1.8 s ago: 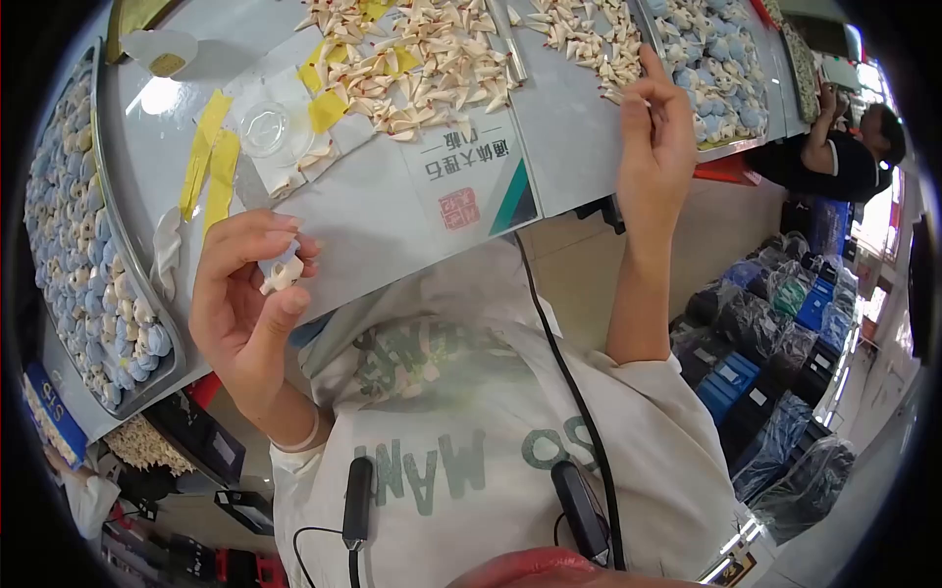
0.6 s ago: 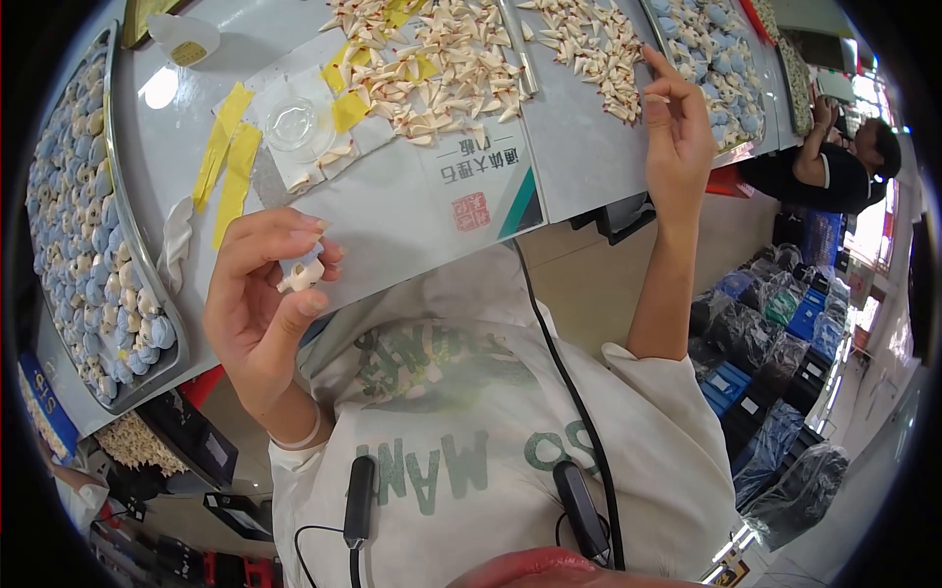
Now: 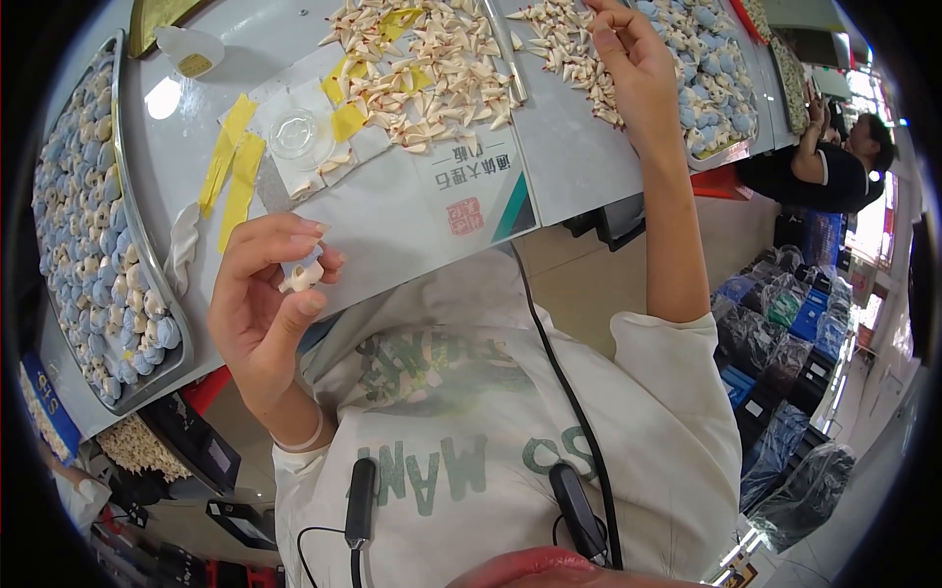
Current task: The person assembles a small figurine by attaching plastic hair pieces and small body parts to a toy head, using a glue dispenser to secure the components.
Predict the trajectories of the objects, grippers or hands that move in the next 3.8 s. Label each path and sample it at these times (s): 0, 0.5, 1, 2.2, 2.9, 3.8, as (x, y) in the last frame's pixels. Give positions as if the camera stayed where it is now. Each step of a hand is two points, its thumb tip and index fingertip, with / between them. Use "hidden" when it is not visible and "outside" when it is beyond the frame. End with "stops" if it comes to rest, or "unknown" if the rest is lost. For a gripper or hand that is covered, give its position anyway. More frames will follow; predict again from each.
blue-haired toy head: (302, 269) (303, 267) (302, 270) (307, 267) (308, 262) (274, 281)
small pile of cream plastic ears: (574, 51) (574, 51) (558, 29) stops
left hand: (324, 297)/(300, 242) (326, 295)/(303, 240) (323, 293)/(303, 239) (328, 294)/(309, 241) (329, 294)/(304, 239) (280, 316)/(279, 237)
right hand: (599, 16)/(597, 26) (623, 68)/(623, 67) (686, 38)/(671, 31) (652, 121)/(656, 122) (622, 130)/(628, 131) (446, 46)/(434, 18)

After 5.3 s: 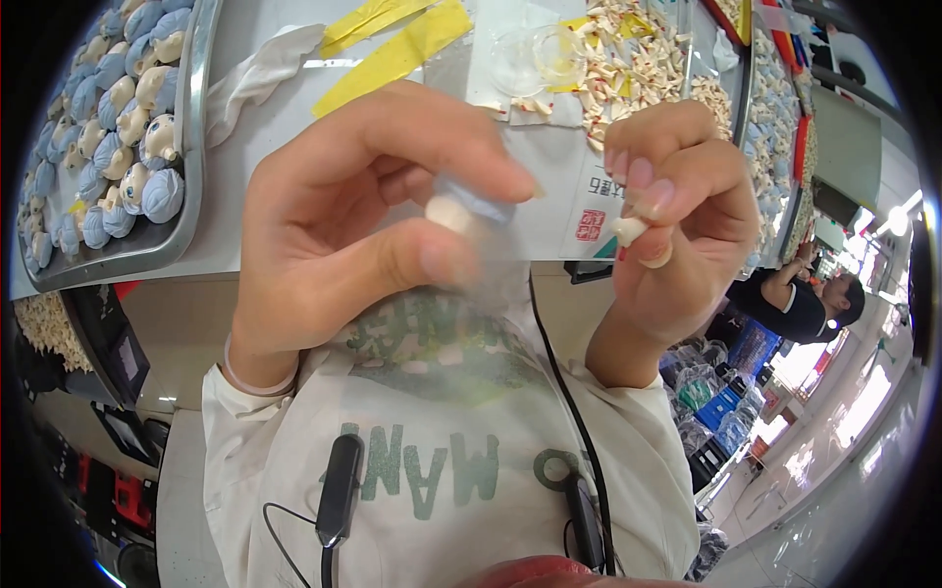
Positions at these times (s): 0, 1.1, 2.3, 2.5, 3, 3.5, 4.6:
blue-haired toy head: (468, 207) (489, 209) (470, 164) (460, 171) (471, 186) (472, 220) (488, 206)
pointed cream plastic ear: (629, 229) (515, 228) (478, 183) (467, 188) (487, 203) (488, 237) hidden
left hand: (491, 274)/(466, 128) (493, 279)/(488, 169) (487, 217)/(474, 119) (476, 218)/(464, 122) (485, 234)/(485, 140) (485, 268)/(492, 177) (481, 249)/(518, 179)
right hand: (625, 264)/(649, 203) (502, 246)/(557, 217) (728, 124)/(730, 102) (690, 84)/(693, 56) (688, 80)/(689, 53) (741, 165)/(750, 145) (745, 179)/(742, 167)

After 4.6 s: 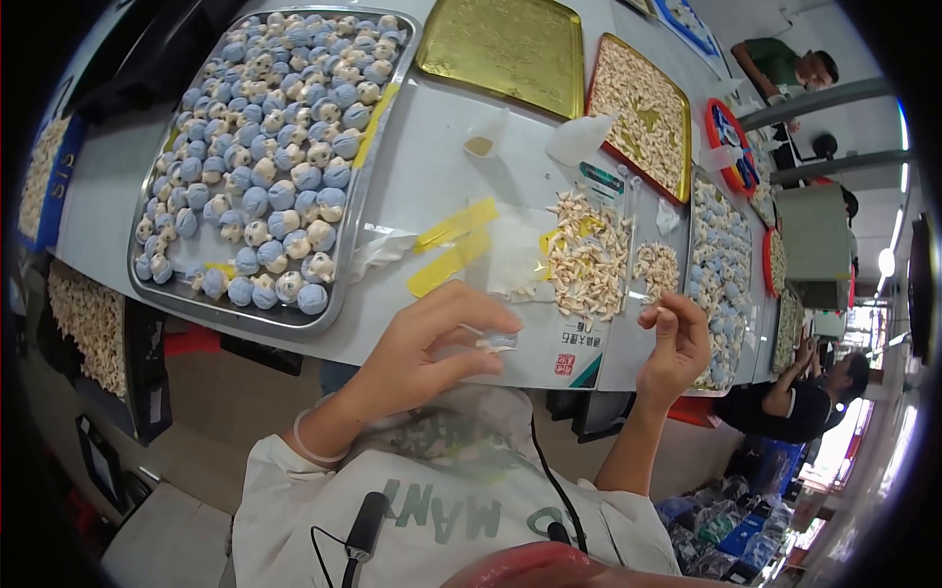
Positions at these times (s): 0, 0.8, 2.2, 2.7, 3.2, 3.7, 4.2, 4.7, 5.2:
blue-haired toy head: (496, 340) (502, 335) (502, 333) (504, 331) (503, 338) (500, 333) (505, 353) (503, 336) (483, 320)
pointed cream plastic ear: hidden hidden hidden hidden hidden hidden (551, 257) (548, 268) (517, 334)
left hand: (492, 363)/(511, 326) (508, 362)/(519, 323) (504, 361)/(519, 322) (503, 360)/(521, 321) (501, 368)/(516, 326) (496, 362)/(510, 324) (506, 381)/(517, 342) (500, 368)/(507, 320) (484, 344)/(481, 287)
right hand: (665, 309)/(665, 301) (654, 313)/(654, 304) (705, 319)/(699, 325) (725, 316)/(706, 309) (690, 299)/(684, 290) (631, 257)/(643, 242) (564, 254)/(564, 240) (560, 259)/(562, 246) (514, 347)/(537, 323)

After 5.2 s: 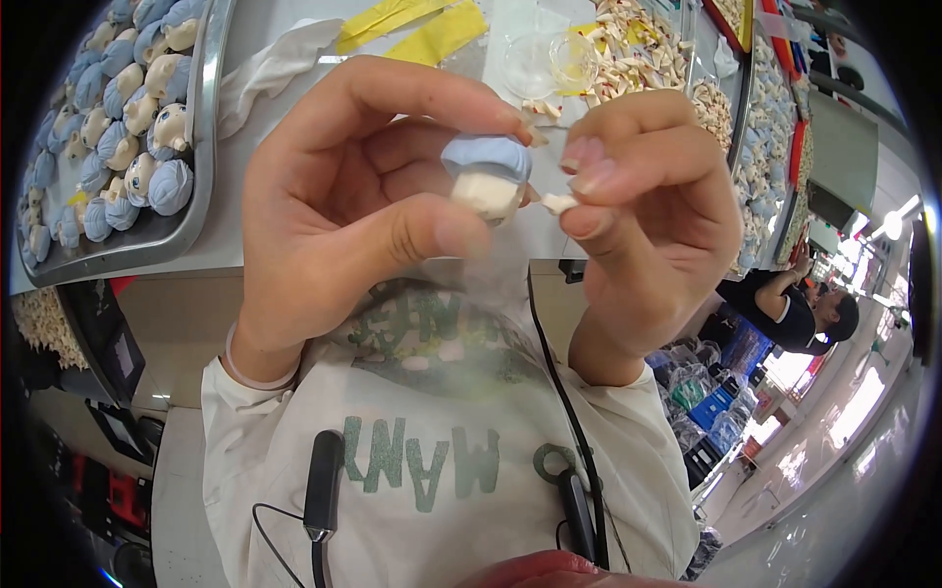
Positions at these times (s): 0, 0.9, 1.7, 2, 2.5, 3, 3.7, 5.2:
blue-haired toy head: (487, 175) (529, 211) (510, 199) (522, 207) (508, 218) (497, 172) (512, 193) hidden
left hand: (497, 253)/(477, 98) (513, 252)/(535, 188) (502, 246)/(519, 156) (506, 248)/(519, 162) (494, 250)/(514, 195) (454, 216)/(474, 86) (444, 229)/(463, 68) unknown
right hand: (551, 231)/(598, 183) (548, 216)/(594, 231) (528, 197)/(588, 205) (540, 201)/(590, 201) (523, 223)/(585, 211) (465, 201)/(541, 134) (525, 212)/(583, 158) (725, 143)/(727, 134)

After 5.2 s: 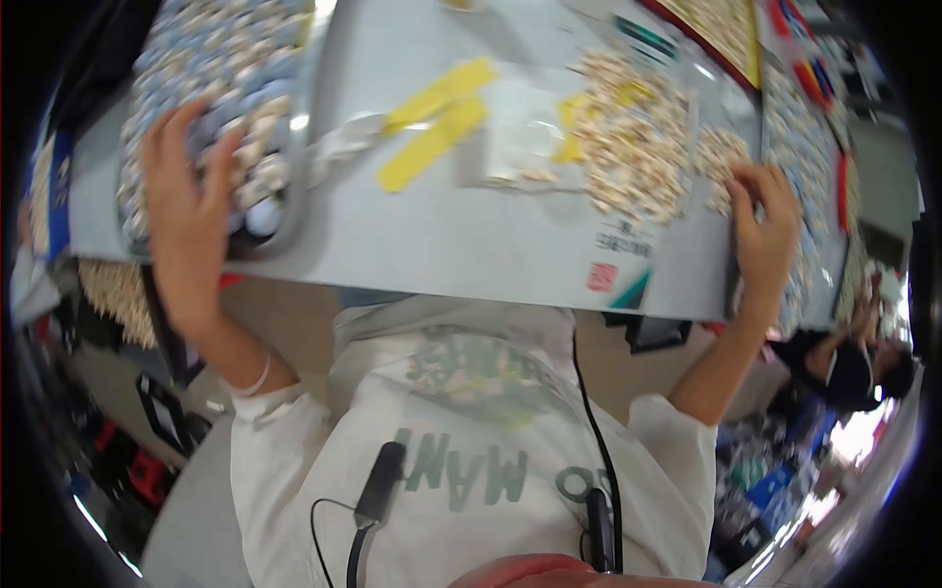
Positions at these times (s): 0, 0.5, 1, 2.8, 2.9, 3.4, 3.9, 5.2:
blue-haired toy head: hidden hidden hidden (474, 218) (475, 220) (483, 243) (481, 242) (458, 206)
pointed cream plastic ear: hidden hidden hidden (545, 122) (563, 142) (509, 254) (506, 248) (448, 212)
left hand: (220, 140)/(191, 113) (213, 92)/(204, 48) (163, 30)/(168, 12) (479, 282)/(490, 198) (492, 286)/(494, 195) (503, 299)/(488, 214) (501, 291)/(482, 208) (490, 257)/(458, 165)
right hand: (739, 182)/(741, 172) (762, 177)/(763, 169) (775, 186)/(777, 174) (581, 122)/(575, 104) (579, 147)/(582, 124) (502, 254)/(535, 241) (537, 232)/(554, 216) (705, 158)/(706, 139)

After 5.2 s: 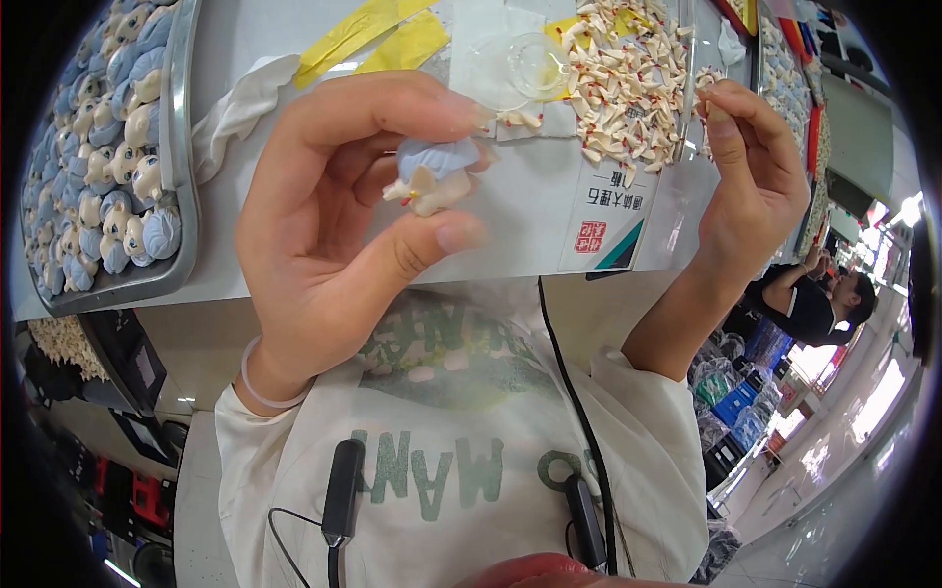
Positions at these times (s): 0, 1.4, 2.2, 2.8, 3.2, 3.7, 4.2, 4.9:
blue-haired toy head: (434, 172) (441, 193) (465, 224) (486, 224) (726, 171) hidden hidden hidden
pointed cream plastic ear: hidden (574, 241) (514, 228) (528, 242) hidden hidden hidden hidden
left hand: (486, 246)/(429, 109) (461, 312)/(437, 127) (472, 321)/(452, 171) (502, 309)/(422, 79) (493, 274)/(449, 104) (398, 285)/(399, 176) unknown
right hand: (721, 113)/(725, 93) (561, 234)/(600, 186) (496, 259)/(548, 220) (488, 315)/(545, 162) (710, 189)/(742, 148) (785, 173)/(788, 159) (752, 148)/(754, 139) (765, 172)/(776, 155)

